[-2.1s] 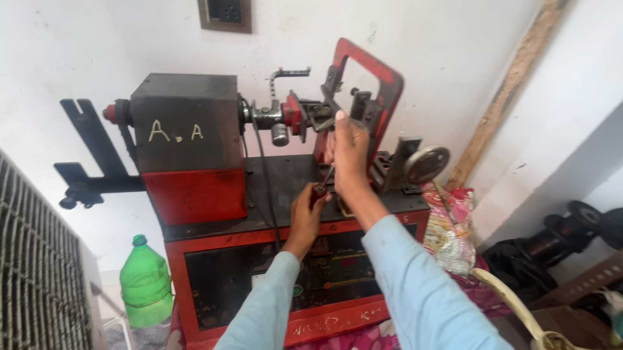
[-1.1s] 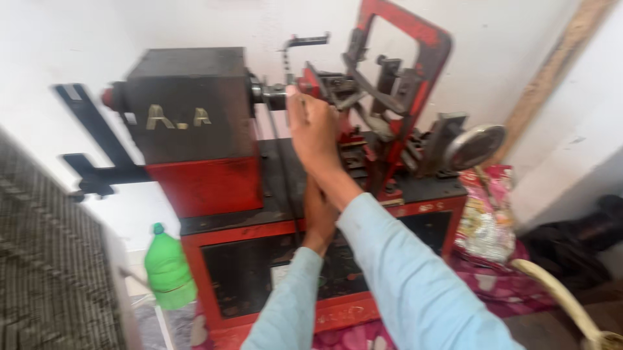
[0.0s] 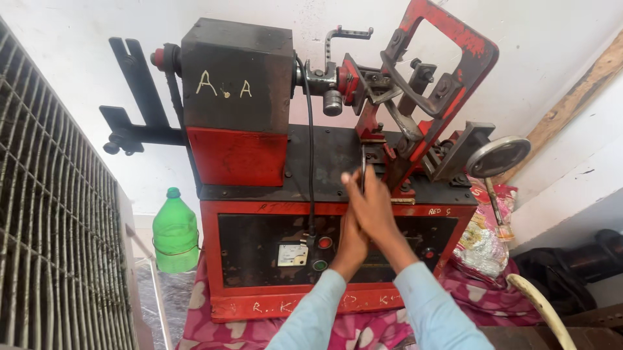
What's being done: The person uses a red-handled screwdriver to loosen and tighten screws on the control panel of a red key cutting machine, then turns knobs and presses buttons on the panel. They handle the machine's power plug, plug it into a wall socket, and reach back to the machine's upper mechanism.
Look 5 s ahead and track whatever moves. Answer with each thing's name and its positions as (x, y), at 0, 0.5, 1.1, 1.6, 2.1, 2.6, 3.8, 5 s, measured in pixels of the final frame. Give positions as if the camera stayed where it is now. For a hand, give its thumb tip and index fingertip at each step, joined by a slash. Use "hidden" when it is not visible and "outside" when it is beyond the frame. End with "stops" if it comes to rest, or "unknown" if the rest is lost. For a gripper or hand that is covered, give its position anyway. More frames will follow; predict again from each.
red-handled screwdriver: (363, 173) (333, 225) (343, 231) (336, 233) (336, 230) (334, 232) stops
left hand: (373, 214)/(363, 190) (334, 215)/(333, 207) (344, 231)/(343, 218) (330, 226)/(333, 217) (331, 226)/(337, 218) (329, 230)/(333, 218) (329, 225)/(336, 219) (328, 213)/(335, 226)
right hand: (349, 174)/(358, 183) (343, 222)/(330, 232) (353, 241)/(341, 258) (342, 251)/(332, 245) (342, 247)/(330, 240) (340, 254)/(327, 247) (339, 249)/(329, 252) (339, 247)/(338, 263)

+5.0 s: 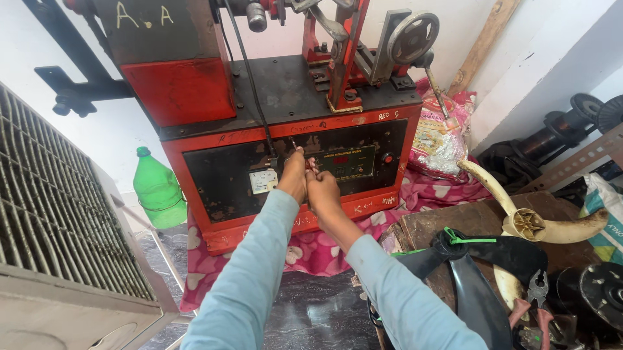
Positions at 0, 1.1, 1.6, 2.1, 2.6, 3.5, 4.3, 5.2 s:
red-handled screwdriver: (309, 164) (309, 164) (306, 163) (309, 160) (300, 151) (313, 153) (325, 144) (325, 99)
left hand: (299, 148)/(308, 158) (300, 152)/(310, 163) (301, 147)/(308, 159) (301, 147)/(304, 144) (294, 144)/(299, 140) (300, 141)/(301, 138) (311, 131)/(314, 130) (300, 87)/(301, 83)
right hand: (309, 171)/(311, 185) (314, 172)/(318, 185) (307, 175)/(317, 169) (310, 170)/(318, 156) (300, 170)/(294, 160) (315, 163)/(322, 156) (320, 153)/(332, 151) (320, 111)/(335, 112)

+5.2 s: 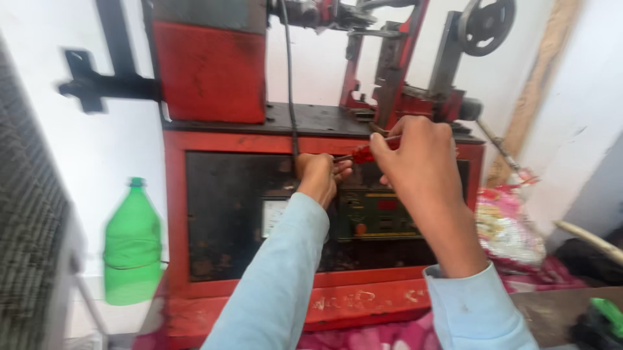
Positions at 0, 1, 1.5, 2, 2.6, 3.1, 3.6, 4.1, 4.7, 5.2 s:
red-handled screwdriver: (363, 155) (361, 164) (365, 168) (361, 162) (353, 169) (352, 168) (346, 170) (347, 168) (361, 178) (366, 178)
left hand: (330, 158)/(332, 155) (318, 159)/(330, 152) (316, 173)/(329, 161) (315, 161)/(323, 153) (320, 159)/(321, 150) (314, 163)/(315, 150) (319, 156)/(316, 151) (320, 165)/(316, 151) (319, 167)/(320, 161) (319, 162)/(325, 153)
right hand: (368, 134)/(384, 143) (373, 147)/(390, 151) (379, 144)/(394, 148) (374, 144)/(389, 148) (361, 161)/(381, 162) (360, 160)/(379, 159) (350, 162)/(370, 160) (345, 172)/(365, 157) (362, 179)/(382, 172) (373, 174)/(392, 174)

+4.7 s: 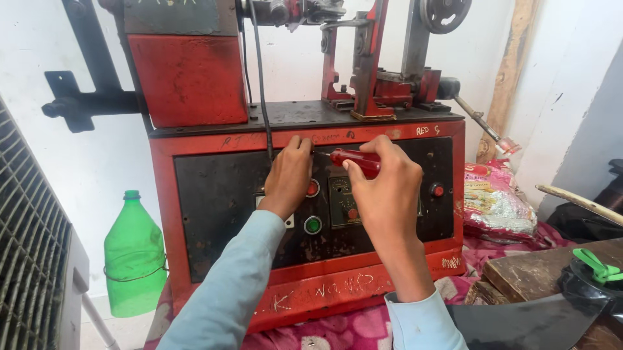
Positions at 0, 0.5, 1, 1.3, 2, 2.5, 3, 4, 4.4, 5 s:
red-handled screwdriver: (346, 158) (351, 158) (349, 158) (344, 159) (330, 155) (333, 154) (332, 155) (324, 160) (332, 170) (343, 152)
right hand: (347, 160)/(366, 151) (357, 153)/(375, 151) (355, 155)/(370, 155) (353, 152)/(371, 155) (335, 147)/(357, 151) (341, 150)/(356, 150) (333, 152)/(352, 147) (334, 173)/(328, 164) (330, 169)/(321, 154) (339, 150)/(380, 131)

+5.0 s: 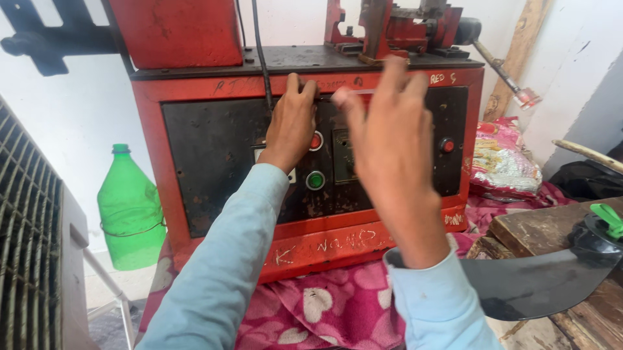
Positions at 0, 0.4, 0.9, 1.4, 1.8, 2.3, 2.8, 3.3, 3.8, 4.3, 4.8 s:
red-handled screwdriver: (350, 98) (338, 101) (356, 97) (350, 98) (341, 97) (340, 101) (339, 101) (339, 103) (343, 102) (342, 107) (333, 100)
right hand: (346, 95)/(393, 73) (317, 112)/(351, 70) (342, 90)/(388, 55) (363, 88)/(394, 92) (351, 110)/(353, 87) (350, 114)/(351, 86) (351, 110)/(348, 90) (340, 101)/(365, 100) (351, 114)/(357, 97) (353, 120)/(353, 100) (343, 108)/(339, 95)

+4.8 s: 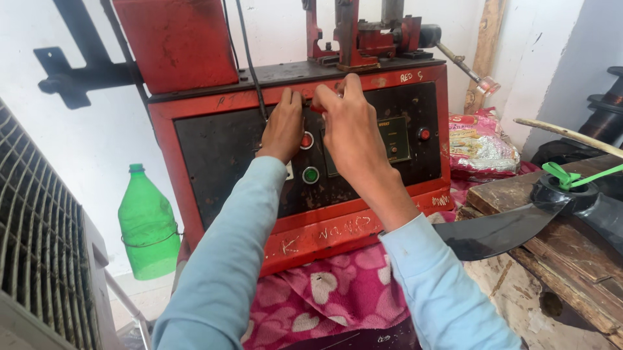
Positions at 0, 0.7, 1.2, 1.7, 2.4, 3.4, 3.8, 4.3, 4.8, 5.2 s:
red-handled screwdriver: (316, 105) (330, 112) (342, 115) (347, 121) (332, 113) (336, 119) (329, 105) (345, 149) (335, 93) (310, 68)
left hand: (299, 117)/(301, 104) (299, 116)/(304, 102) (297, 117)/(302, 109) (296, 103)/(294, 111) (298, 109)/(293, 105) (292, 110)/(292, 102) (293, 116)/(295, 107) (295, 119)/(304, 106) (296, 109)/(296, 107) (304, 111)/(296, 112)
right hand: (325, 111)/(321, 100) (339, 109)/(338, 102) (353, 117)/(350, 109) (359, 124)/(358, 116) (343, 117)/(343, 108) (345, 114)/(349, 109) (337, 107)/(339, 99) (340, 166)/(351, 161) (333, 108)/(347, 89) (320, 89)/(327, 54)

